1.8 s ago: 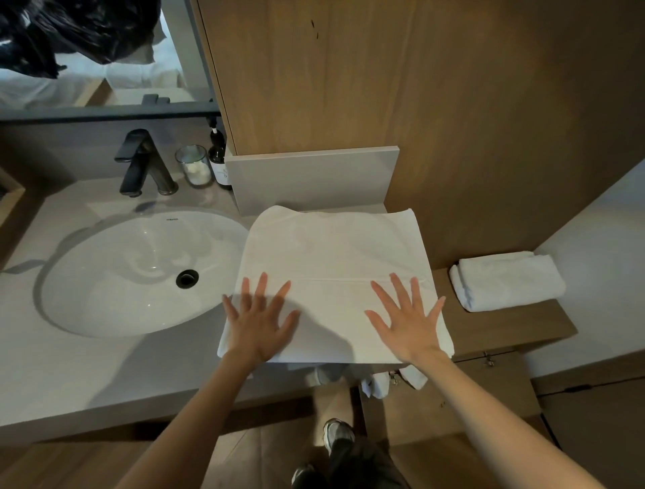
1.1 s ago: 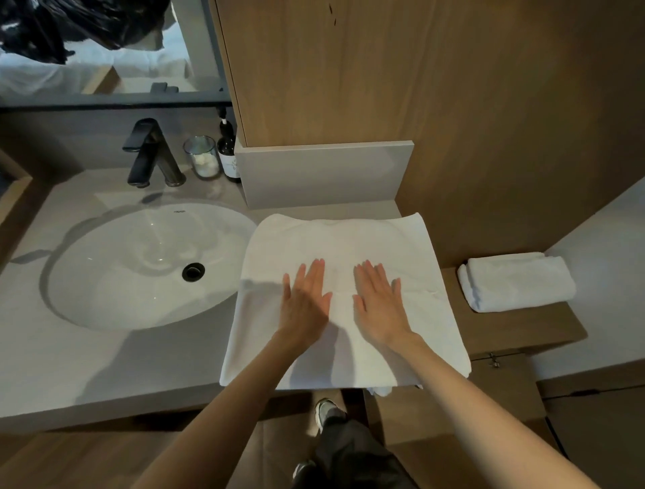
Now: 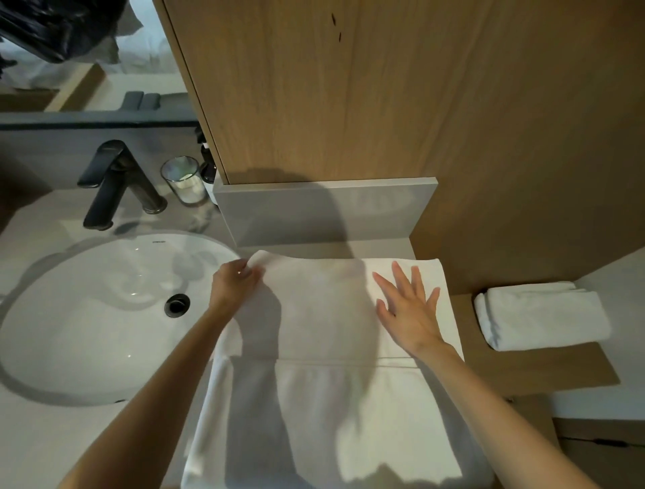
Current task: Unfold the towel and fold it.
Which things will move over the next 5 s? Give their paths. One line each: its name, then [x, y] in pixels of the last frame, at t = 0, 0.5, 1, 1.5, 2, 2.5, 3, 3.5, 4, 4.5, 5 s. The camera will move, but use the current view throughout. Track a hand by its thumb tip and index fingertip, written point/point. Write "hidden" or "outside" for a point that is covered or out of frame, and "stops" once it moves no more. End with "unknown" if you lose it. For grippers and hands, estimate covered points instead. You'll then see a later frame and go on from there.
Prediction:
white hand towel: [333, 363] [330, 363] [329, 360] [338, 360] [338, 368] [335, 374] [336, 375] [340, 361] [345, 311] [344, 302] [345, 297]
left hand: [260, 267]/[255, 274] [275, 271]/[264, 257] [256, 263]/[255, 242] [306, 290]/[297, 262] [298, 316]/[295, 280] outside/[288, 422] [223, 468]/[241, 423] [213, 353]/[202, 342] [243, 254]/[235, 255] [248, 253]/[241, 258] [242, 271]/[234, 289]
right hand: [379, 297]/[374, 271] [379, 301]/[375, 267] [382, 300]/[376, 260] [374, 298]/[382, 267] [367, 337]/[363, 299] outside/[362, 437] [448, 458]/[414, 423] [459, 382]/[476, 368] [454, 287]/[456, 296] [434, 279]/[434, 293] [445, 283]/[448, 295]

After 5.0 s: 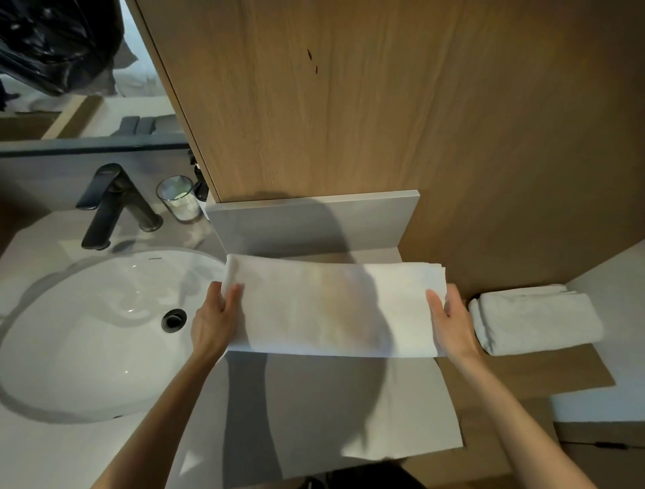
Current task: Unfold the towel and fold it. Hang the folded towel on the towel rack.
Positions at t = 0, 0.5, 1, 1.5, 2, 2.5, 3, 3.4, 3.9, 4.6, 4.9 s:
white hand towel: [335, 308] [335, 308] [330, 307] [332, 309] [331, 309] [328, 309] [330, 317] [362, 335] outside hidden hidden
left hand: [235, 285]/[228, 303] [233, 288]/[226, 304] [230, 290]/[225, 305] [264, 286]/[250, 266] [311, 296]/[308, 270] [259, 292]/[249, 269] [247, 290]/[239, 269] [313, 273]/[320, 239] unknown
right hand: [430, 290]/[433, 302] [433, 289]/[432, 306] [429, 296]/[430, 303] [401, 316]/[404, 270] [335, 300]/[341, 268] [386, 299]/[399, 270] [401, 303]/[417, 280] [434, 360]/[457, 323] outside unknown

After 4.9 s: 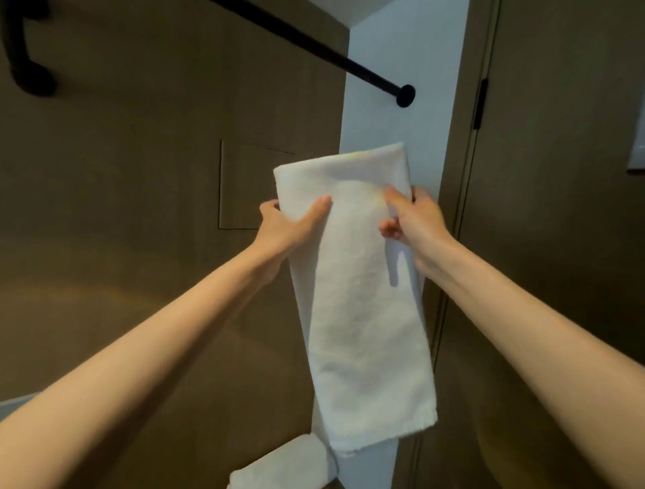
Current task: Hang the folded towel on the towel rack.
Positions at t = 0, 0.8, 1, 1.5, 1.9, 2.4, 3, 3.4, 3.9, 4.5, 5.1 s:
white hand towel: [361, 300] [369, 180] [373, 154] [382, 106] [373, 93] [364, 114] [366, 110] [367, 110] [372, 104] stops
left hand: [328, 197]/[289, 201] [370, 89]/[360, 91] [381, 59]/[371, 62] [388, 56]/[384, 12] [368, 92]/[364, 44] [369, 86]/[363, 43] [344, 98]/[325, 64] [347, 98]/[337, 83] [348, 109]/[346, 114] [355, 113]/[348, 110] [356, 132]/[362, 114]
right hand: [388, 186]/[387, 191] [393, 121]/[431, 82] [396, 116]/[432, 87] [407, 66]/[430, 36] [393, 50]/[406, 29] [373, 68]/[369, 55] [371, 63]/[366, 59] [370, 70]/[367, 45] [354, 145]/[367, 90] [380, 118]/[375, 84] [364, 137]/[370, 99]

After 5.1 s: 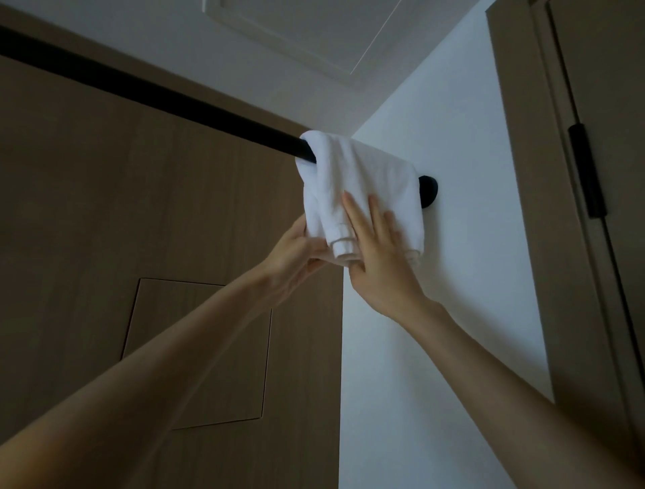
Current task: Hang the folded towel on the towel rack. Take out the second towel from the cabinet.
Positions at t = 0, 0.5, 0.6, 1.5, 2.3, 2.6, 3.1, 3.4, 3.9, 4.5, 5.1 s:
white hand towel: [361, 197] [374, 199] [382, 201] [385, 214] hidden hidden hidden hidden hidden hidden hidden
left hand: [332, 249]/[342, 219] [358, 240]/[358, 222] [367, 245]/[368, 227] [309, 302]/[297, 247] unknown
right hand: [355, 257]/[348, 191] [368, 262]/[374, 200] [378, 258]/[383, 203] [398, 321]/[406, 259] unknown

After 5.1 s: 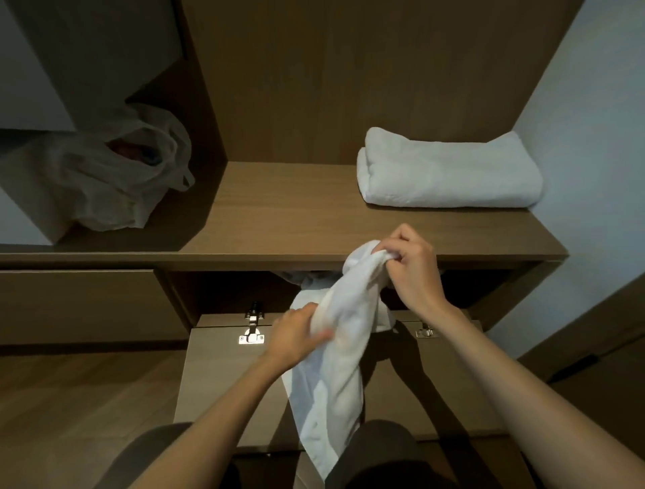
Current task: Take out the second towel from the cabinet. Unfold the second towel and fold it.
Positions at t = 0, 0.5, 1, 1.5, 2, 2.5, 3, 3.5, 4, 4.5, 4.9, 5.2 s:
second white hand towel: [343, 328] [342, 254] [332, 320] [226, 362] [200, 380] [209, 378] [229, 367] [279, 179] hidden hidden hidden hidden
crumpled white cloth: [304, 388] [325, 464] [325, 464] [325, 464] [310, 375] [309, 304] [291, 325] stops
left hand: [334, 331]/[319, 313] [251, 192]/[252, 178] [352, 287]/[333, 222] [228, 318]/[261, 274] [206, 322]/[231, 290] [214, 315]/[237, 284] [247, 314]/[265, 285] [223, 163]/[232, 148] unknown
right hand: [390, 255]/[379, 263] [413, 199]/[404, 188] [330, 225]/[318, 204] [324, 308]/[313, 288] [308, 408]/[299, 347] [295, 297]/[286, 285] [274, 320]/[273, 291] [332, 83]/[294, 64] unknown

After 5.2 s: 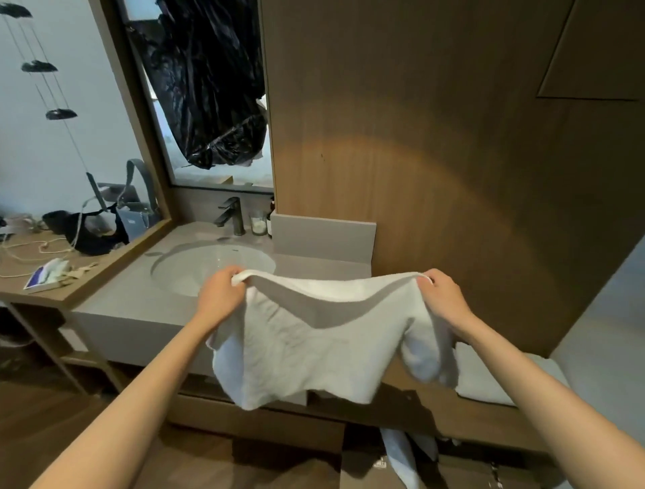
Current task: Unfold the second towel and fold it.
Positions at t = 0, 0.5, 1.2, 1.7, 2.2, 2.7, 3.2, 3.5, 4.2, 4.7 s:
second white hand towel: [324, 333] [314, 292] [318, 312] [322, 307] [308, 297] [314, 306] [309, 302] [307, 295] [305, 290] [335, 304]
left hand: [239, 282]/[249, 282] [269, 230]/[276, 236] [301, 281]/[293, 267] [297, 246]/[294, 257] [292, 240]/[283, 247] [307, 272]/[303, 280] [307, 264]/[308, 262] [318, 259]/[320, 258] [317, 267]/[333, 250] [362, 268]/[365, 261]
right hand: [421, 276]/[415, 284] [363, 227]/[357, 230] [332, 291]/[336, 278] [356, 286]/[349, 280] [339, 282]/[343, 277] [338, 285]/[341, 291] [338, 272]/[341, 276] [327, 255]/[330, 259] [332, 252]/[329, 247] [390, 242]/[375, 236]

